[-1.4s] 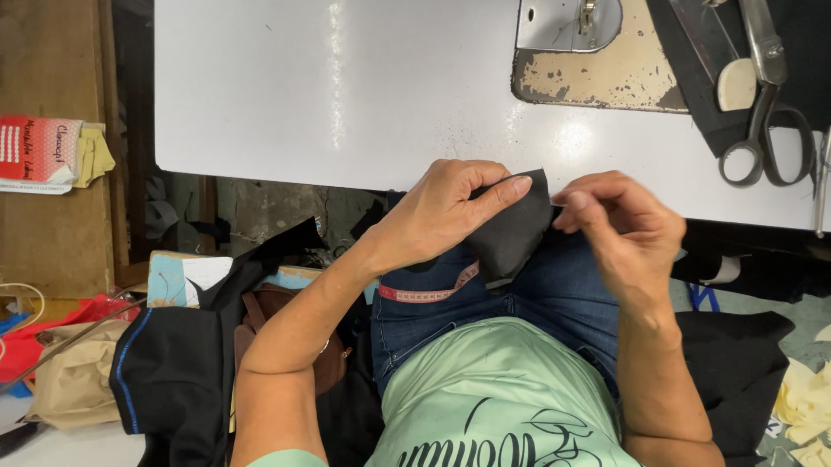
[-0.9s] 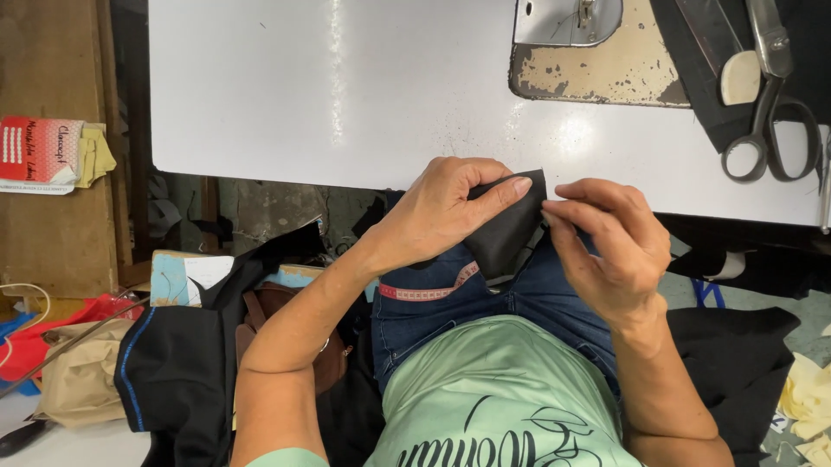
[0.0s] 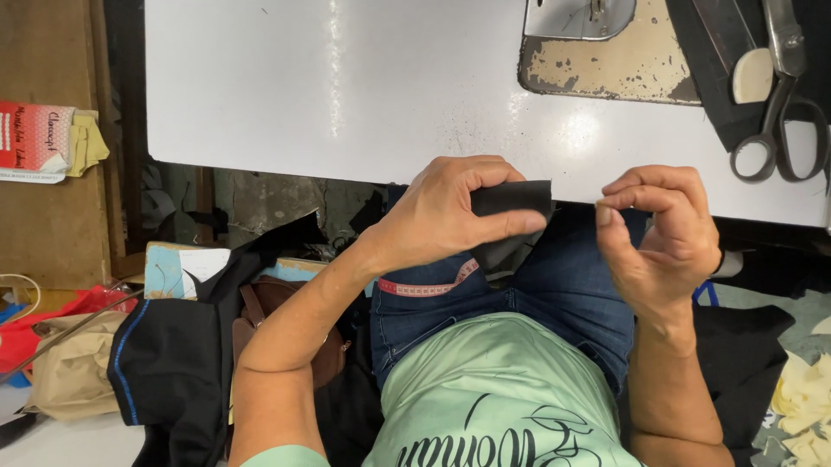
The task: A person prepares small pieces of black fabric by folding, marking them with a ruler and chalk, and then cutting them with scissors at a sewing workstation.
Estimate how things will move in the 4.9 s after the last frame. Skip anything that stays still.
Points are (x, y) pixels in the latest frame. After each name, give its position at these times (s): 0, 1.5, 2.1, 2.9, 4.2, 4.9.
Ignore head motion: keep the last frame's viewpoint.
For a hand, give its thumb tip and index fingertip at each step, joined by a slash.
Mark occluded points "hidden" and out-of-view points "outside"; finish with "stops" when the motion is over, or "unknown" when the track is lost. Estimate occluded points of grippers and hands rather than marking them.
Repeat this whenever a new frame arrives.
small black fabric piece: (506, 214) (488, 205) (493, 201) (472, 79) (469, 106) (468, 108)
large metal tailor's scissors: (788, 52) (788, 52) (788, 52) (788, 52) (638, 251) (626, 254)
left hand: (543, 222)/(532, 214) (520, 236)/(506, 248) (529, 260)/(531, 242) (469, 109)/(497, 128) (496, 175)/(510, 169) (498, 181)/(511, 173)
right hand: (604, 196)/(610, 202) (601, 233)/(609, 236) (557, 213)/(568, 219) (725, 128)/(730, 119) (659, 318)/(683, 297) (660, 318)/(672, 301)

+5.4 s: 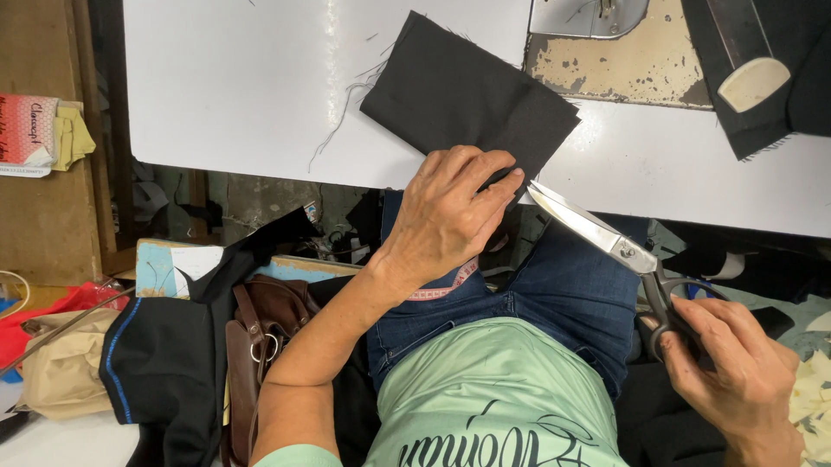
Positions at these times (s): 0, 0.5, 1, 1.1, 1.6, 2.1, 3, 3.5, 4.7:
small black fabric piece: (469, 108) (468, 108) (466, 109) (466, 109) (465, 106) (465, 107) (512, 124) (568, 70) (563, 68)
large metal tailor's scissors: (635, 257) (635, 256) (631, 254) (630, 252) (624, 250) (627, 249) (639, 99) (645, 50) (645, 50)
left hand: (501, 181)/(515, 176) (502, 183)/(513, 177) (500, 183)/(513, 175) (501, 182)/(514, 175) (503, 185)/(512, 170) (503, 184)/(510, 170) (514, 142)/(513, 115) (611, 78)/(611, 41) (629, 79)/(638, 29)
right hand: (672, 318)/(680, 305) (668, 318)/(679, 301) (668, 315)/(675, 300) (666, 313)/(673, 299) (666, 300)/(660, 290) (673, 300)/(663, 289) (676, 170)/(672, 140) (687, 120)/(698, 102) (629, 95)/(636, 93)

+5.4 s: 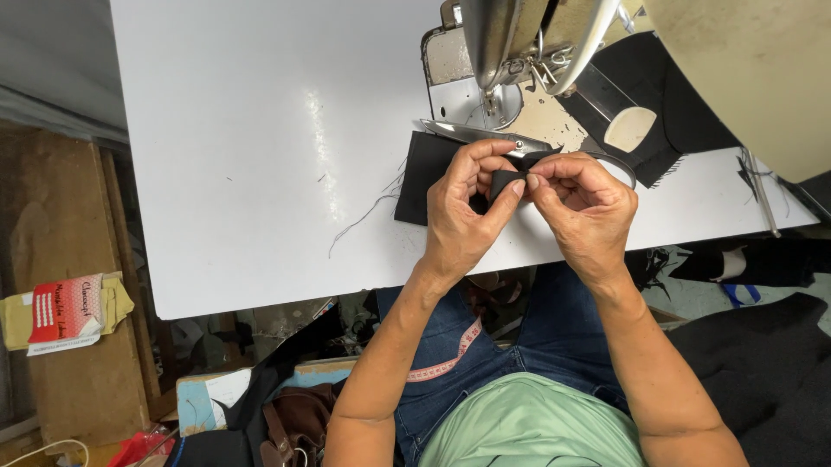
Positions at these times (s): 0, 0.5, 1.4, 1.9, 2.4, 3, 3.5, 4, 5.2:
small black fabric piece: (467, 178) (465, 175) (459, 174) (458, 176) (457, 178) (327, 213) (425, 221) (438, 216) (412, 242)
large metal tailor's scissors: (525, 147) (525, 147) (525, 147) (525, 147) (525, 147) (527, 156) (586, 236) (580, 237) (582, 181)
left hand: (518, 182)/(508, 145) (508, 179)/(502, 145) (513, 176)/(515, 154) (504, 171)/(514, 154) (505, 177)/(495, 154) (328, 207)/(300, 194) (453, 184)/(446, 168) (472, 177)/(463, 165) (391, 231)/(410, 211)
right hand: (530, 174)/(535, 173) (523, 177)/(528, 172) (523, 174)/(528, 173) (533, 198)/(540, 198) (589, 170)/(584, 163) (588, 214)/(581, 182) (594, 294)/(618, 281) (590, 288)/(610, 280) (624, 238)/(630, 213)

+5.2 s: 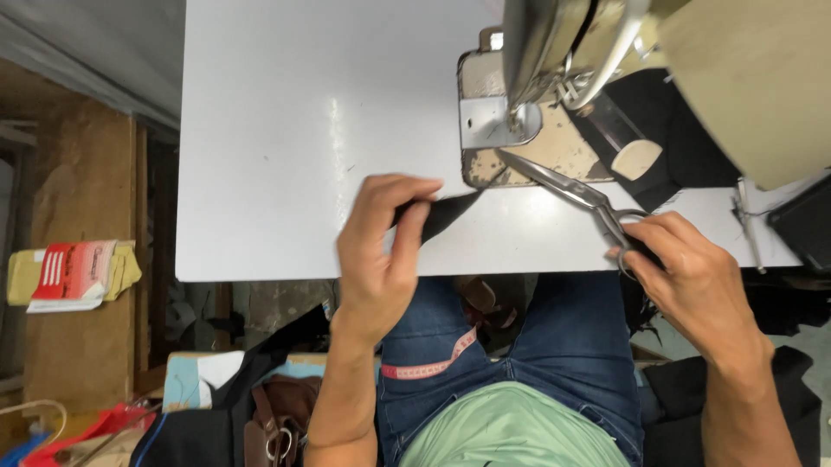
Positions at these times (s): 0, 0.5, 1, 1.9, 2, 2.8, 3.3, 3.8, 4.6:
small black fabric piece: (435, 215) (498, 305) (501, 239) (516, 273) (509, 268) (517, 256) (516, 264) (510, 263) (450, 280)
large metal tailor's scissors: (587, 197) (571, 172) (571, 172) (571, 172) (571, 172) (571, 172) (571, 172) (571, 172) (577, 181)
left hand: (417, 204)/(437, 187) (482, 255)/(507, 244) (532, 284)/(527, 270) (463, 255)/(462, 246) (446, 243)/(447, 225) (515, 206)/(498, 182) (512, 209)/(502, 195) (491, 234)/(486, 232) (428, 245)/(415, 249)
right hand: (620, 253)/(628, 231) (534, 296)/(524, 280) (537, 253)/(552, 290) (549, 251)/(551, 245) (559, 239)/(568, 226) (528, 201)/(552, 186) (526, 210)/(541, 200) (502, 216)/(515, 187) (521, 167)/(528, 151)

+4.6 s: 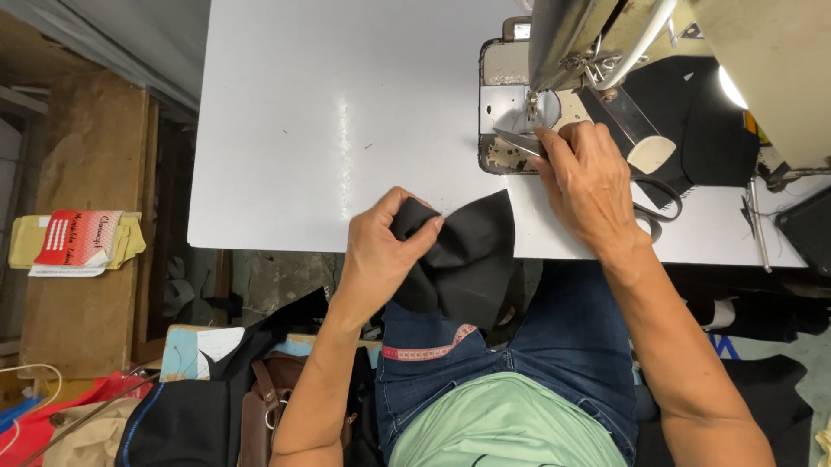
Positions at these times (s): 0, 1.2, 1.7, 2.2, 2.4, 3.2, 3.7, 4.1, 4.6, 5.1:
small black fabric piece: (461, 256) (540, 222) (542, 220) (544, 221) (544, 221) (541, 225) (537, 235) (511, 207) (476, 175) (463, 175)
large metal tailor's scissors: (591, 169) (598, 284) (597, 283) (597, 283) (597, 282) (592, 284) (605, 259) (641, 233) (712, 163) (711, 170)
left hand: (442, 220)/(428, 224) (555, 180)/(540, 171) (554, 179)/(543, 173) (560, 182)/(545, 177) (559, 181)/(545, 178) (558, 185)/(543, 183) (545, 186)/(532, 182) (496, 139)/(484, 136) (445, 148)/(456, 111) (411, 145)/(401, 140)
right hand: (536, 152)/(545, 136) (563, 234)/(550, 237) (564, 232)/(554, 234) (561, 229)/(562, 231) (564, 227)/(562, 232) (561, 228)/(558, 236) (569, 202)/(567, 199) (604, 180)/(608, 168) (671, 101)/(701, 75) (671, 130)/(683, 108)

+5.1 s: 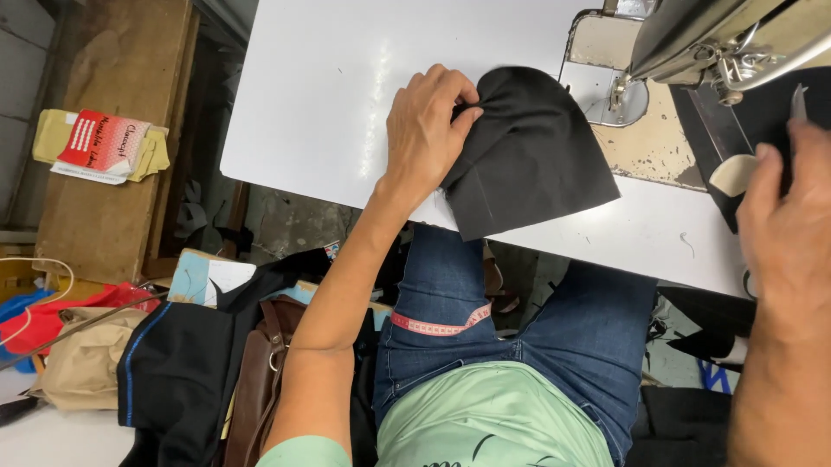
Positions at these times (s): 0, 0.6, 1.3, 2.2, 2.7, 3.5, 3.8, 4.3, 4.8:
small black fabric piece: (526, 153) (527, 174) (554, 212) (556, 214) (554, 240) (482, 127) (477, 130) (479, 120) (479, 120)
left hand: (476, 109)/(468, 101) (491, 169)/(479, 130) (505, 185)/(502, 164) (535, 207)/(532, 182) (513, 230)/(517, 216) (472, 195)/(473, 199) (481, 214)/(478, 203) (538, 240)/(552, 157) (536, 182)/(533, 103)
right hand: (771, 148)/(794, 126) (600, 185)/(606, 168) (587, 214)/(608, 204) (609, 191)/(628, 182) (610, 234)/(631, 215) (564, 185)/(533, 179) (530, 221)/(513, 199) (521, 236)/(527, 196) (522, 220)/(524, 189)

